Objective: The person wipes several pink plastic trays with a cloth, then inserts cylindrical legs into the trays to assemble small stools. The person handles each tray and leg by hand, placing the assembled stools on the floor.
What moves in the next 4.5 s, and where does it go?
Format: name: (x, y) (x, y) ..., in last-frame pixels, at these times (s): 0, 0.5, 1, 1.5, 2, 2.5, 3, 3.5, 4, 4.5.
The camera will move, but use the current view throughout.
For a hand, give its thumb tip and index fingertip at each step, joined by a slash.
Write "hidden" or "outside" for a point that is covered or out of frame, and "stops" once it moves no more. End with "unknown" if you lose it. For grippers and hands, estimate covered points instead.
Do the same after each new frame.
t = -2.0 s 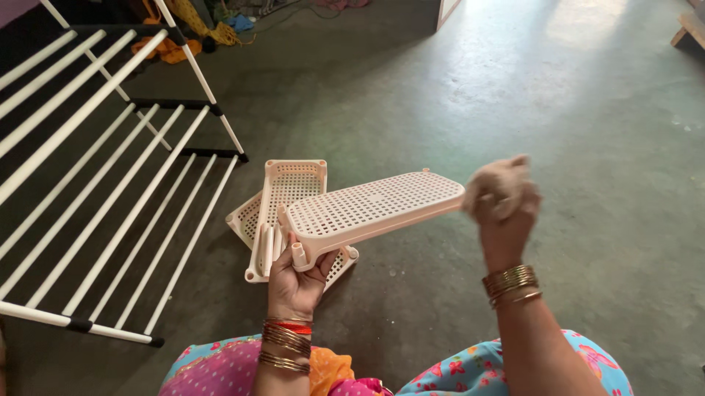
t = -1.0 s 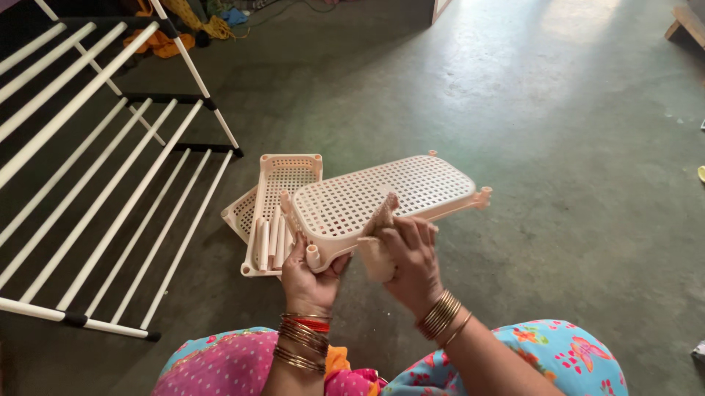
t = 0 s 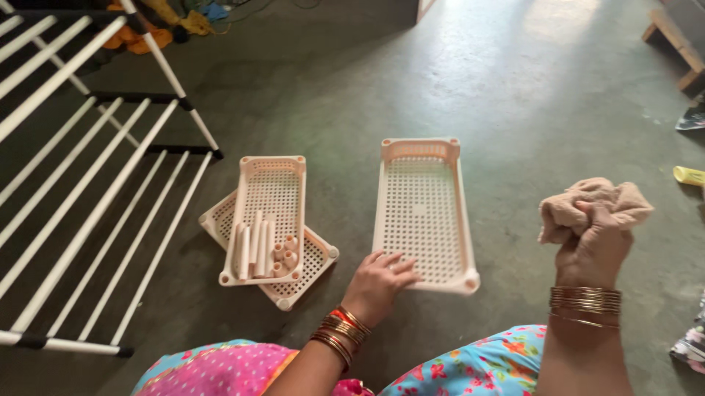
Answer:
pink perforated plastic tray: (422, 215) (410, 221) (404, 221) stops
pink perforated plastic tray: (267, 218) (267, 218) (267, 218) (267, 218) (264, 214) (225, 208) (216, 202) (201, 183) (198, 195) (187, 190)
beige cloth: (593, 207) (566, 202) (544, 204) (497, 215) (493, 216) (494, 217) (493, 217) (417, 224) (357, 269) (304, 291)
bunch of pink cylindrical legs: (263, 249) (263, 249) (263, 249) (263, 249) (262, 246) (226, 242) (249, 250) (247, 262) stops
pink cylindrical leg: hidden hidden hidden hidden hidden hidden (316, 240) (339, 239) (337, 239) hidden
left hand: (404, 282)/(416, 277) (393, 282)/(406, 279) (336, 250)/(324, 226) (231, 272)/(231, 272) (243, 268)/(239, 274) (216, 270)/(205, 271) (235, 263)/(215, 260) (215, 265)/(198, 262) (200, 283)/(194, 273) (192, 279)/(194, 275)
right hand: (582, 205)/(599, 199) (557, 202)/(564, 193) (536, 202)/(534, 191) (494, 211)/(496, 202) (490, 213)/(491, 206) (490, 213)/(492, 205) (488, 213)/(491, 207) (399, 226)/(408, 220) (351, 269)/(353, 254) (284, 281)/(282, 261)

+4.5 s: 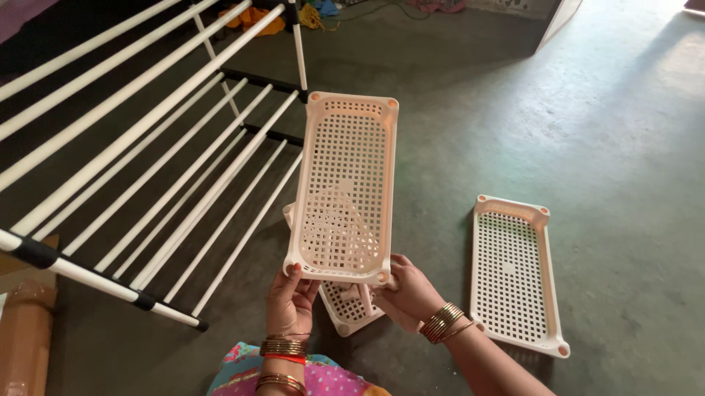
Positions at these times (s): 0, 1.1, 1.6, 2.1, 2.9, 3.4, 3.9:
pink perforated plastic tray: (346, 188) (569, 299) (577, 307) (565, 303) (563, 309) (555, 313) (521, 279)
beige cloth: (394, 306) (514, 273) (599, 257) (606, 253) (529, 248) (574, 246) (562, 240)
left hand: (296, 267)/(295, 263) (426, 250)/(442, 249) (422, 251)/(440, 252) (411, 255)/(428, 255) (418, 258)/(434, 260) (415, 258)/(430, 258) (379, 250)/(392, 243)
right hand: (377, 290)/(376, 269) (484, 282)/(500, 248) (557, 252)/(577, 227) (584, 248)/(596, 222) (506, 268)/(519, 228) (552, 251)/(572, 223) (528, 263)/(545, 233)

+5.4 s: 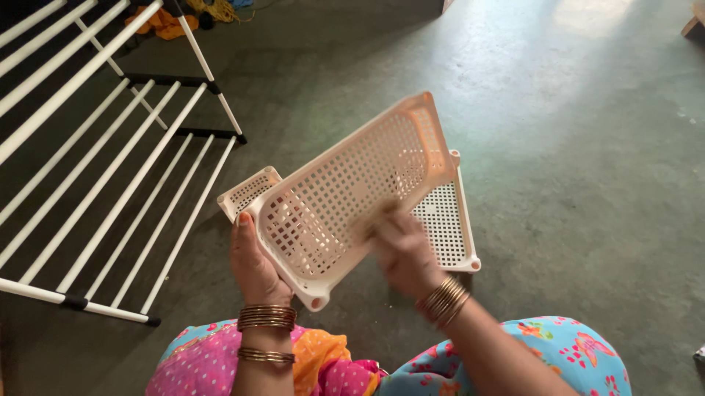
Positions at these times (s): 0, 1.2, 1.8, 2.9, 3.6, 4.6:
pink perforated plastic tray: (350, 196) (399, 229) (373, 220) (405, 256) (409, 244) (425, 238)
beige cloth: (378, 221) (456, 172) (404, 205) (461, 204) (454, 176) (397, 208)
left hand: (242, 218)/(258, 198) (290, 222)/(307, 214) (262, 221)/(286, 210) (333, 234)/(341, 255) (328, 229)/(356, 234) (380, 233)/(377, 246)
right hand: (386, 246)/(372, 229) (426, 207)/(430, 173) (412, 237)/(393, 224) (457, 225)/(459, 209) (439, 198)/(439, 169) (401, 217)/(393, 210)

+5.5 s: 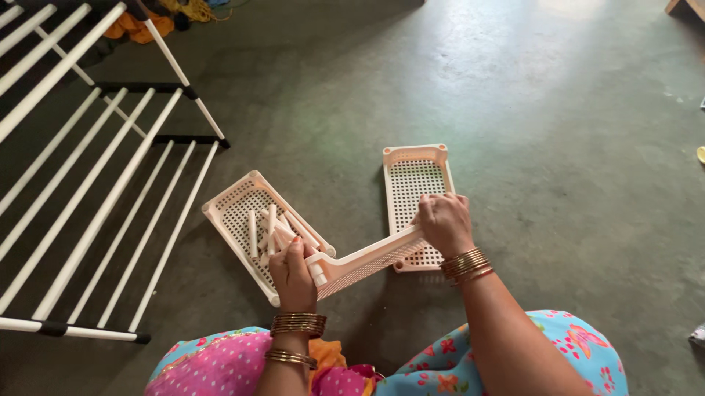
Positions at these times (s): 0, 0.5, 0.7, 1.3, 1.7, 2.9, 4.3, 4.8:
pink perforated plastic tray: (377, 256) (391, 246) (377, 259) (381, 237) (440, 207) (410, 225) (377, 218) (383, 223)
beige cloth: (424, 218) (383, 238) (424, 213) (467, 190) (492, 171) (439, 184) (400, 220) (469, 170)
left hand: (296, 236)/(316, 259) (324, 235)/(337, 262) (300, 241)/(315, 265) (248, 230)/(270, 242) (336, 215)/(338, 197) (379, 219)/(384, 236) (289, 256)/(305, 224) (307, 269)/(302, 231)
right hand: (419, 200)/(417, 212) (379, 230)/(388, 229) (428, 190)/(423, 207) (502, 161)/(483, 168) (497, 145)/(486, 164) (461, 153)/(456, 175) (397, 214)/(408, 225) (478, 161)/(480, 159)

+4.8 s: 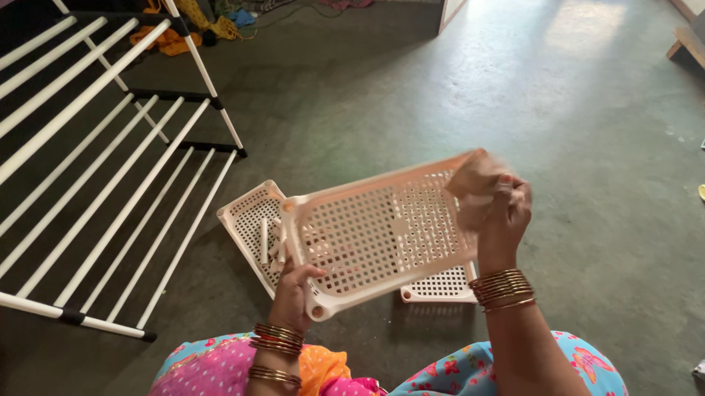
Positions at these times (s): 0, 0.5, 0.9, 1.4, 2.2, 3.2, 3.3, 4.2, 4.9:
pink perforated plastic tray: (392, 232) (404, 243) (408, 236) (435, 260) (405, 216) (435, 263) (428, 260) (427, 258) (390, 248)
beige cloth: (476, 185) (426, 202) (490, 173) (395, 223) (415, 223) (388, 271) (383, 271) (396, 242) (451, 182)
left hand: (319, 273)/(315, 237) (337, 276)/(337, 238) (329, 273)/(334, 242) (345, 259)/(363, 248) (276, 261)/(321, 239) (323, 257)/(349, 249) (315, 251)/(346, 248) (331, 256)/(342, 239) (310, 266)/(307, 236)
right hand: (484, 177)/(486, 175) (383, 236)/(393, 190) (436, 211)/(441, 177) (370, 247)/(365, 225) (449, 222)/(440, 200) (351, 283)/(337, 256) (348, 292)/(331, 271) (388, 245)/(382, 212) (438, 231)/(443, 181)

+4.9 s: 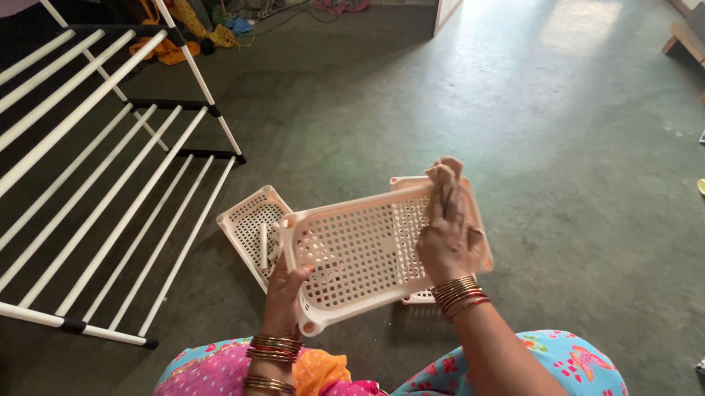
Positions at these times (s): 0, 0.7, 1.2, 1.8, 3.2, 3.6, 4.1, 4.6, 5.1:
pink perforated plastic tray: (386, 251) (348, 231) (382, 227) (435, 233) (436, 226) stops
pink perforated plastic tray: (272, 243) (272, 243) (272, 243) (272, 243) (272, 243) (288, 232) (403, 194) (440, 164) (470, 149)
beige cloth: (448, 185) (336, 271) (464, 197) (488, 226) (458, 230) (475, 229) (508, 220) (508, 217) (537, 234)
bunch of pink cylindrical legs: (271, 246) (271, 246) (271, 246) (271, 246) (271, 246) (297, 236) (413, 219) (449, 223) (449, 223)
pink cylindrical leg: hidden hidden hidden hidden hidden hidden hidden (482, 247) (533, 265)
left hand: (308, 269)/(306, 239) (291, 261)/(285, 238) (342, 261)/(341, 255) (419, 277)/(434, 280) (275, 289)/(272, 295) (288, 279)/(277, 281) (366, 232)/(354, 230) (413, 218)/(404, 207) (429, 205)/(415, 198)
right hand: (435, 233)/(440, 183) (357, 284)/(343, 281) (471, 215)/(462, 204) (503, 214)/(489, 195) (465, 218)/(454, 204) (487, 219)/(474, 201) (524, 211)/(515, 189) (524, 209)/(515, 187) (540, 222)/(550, 234)

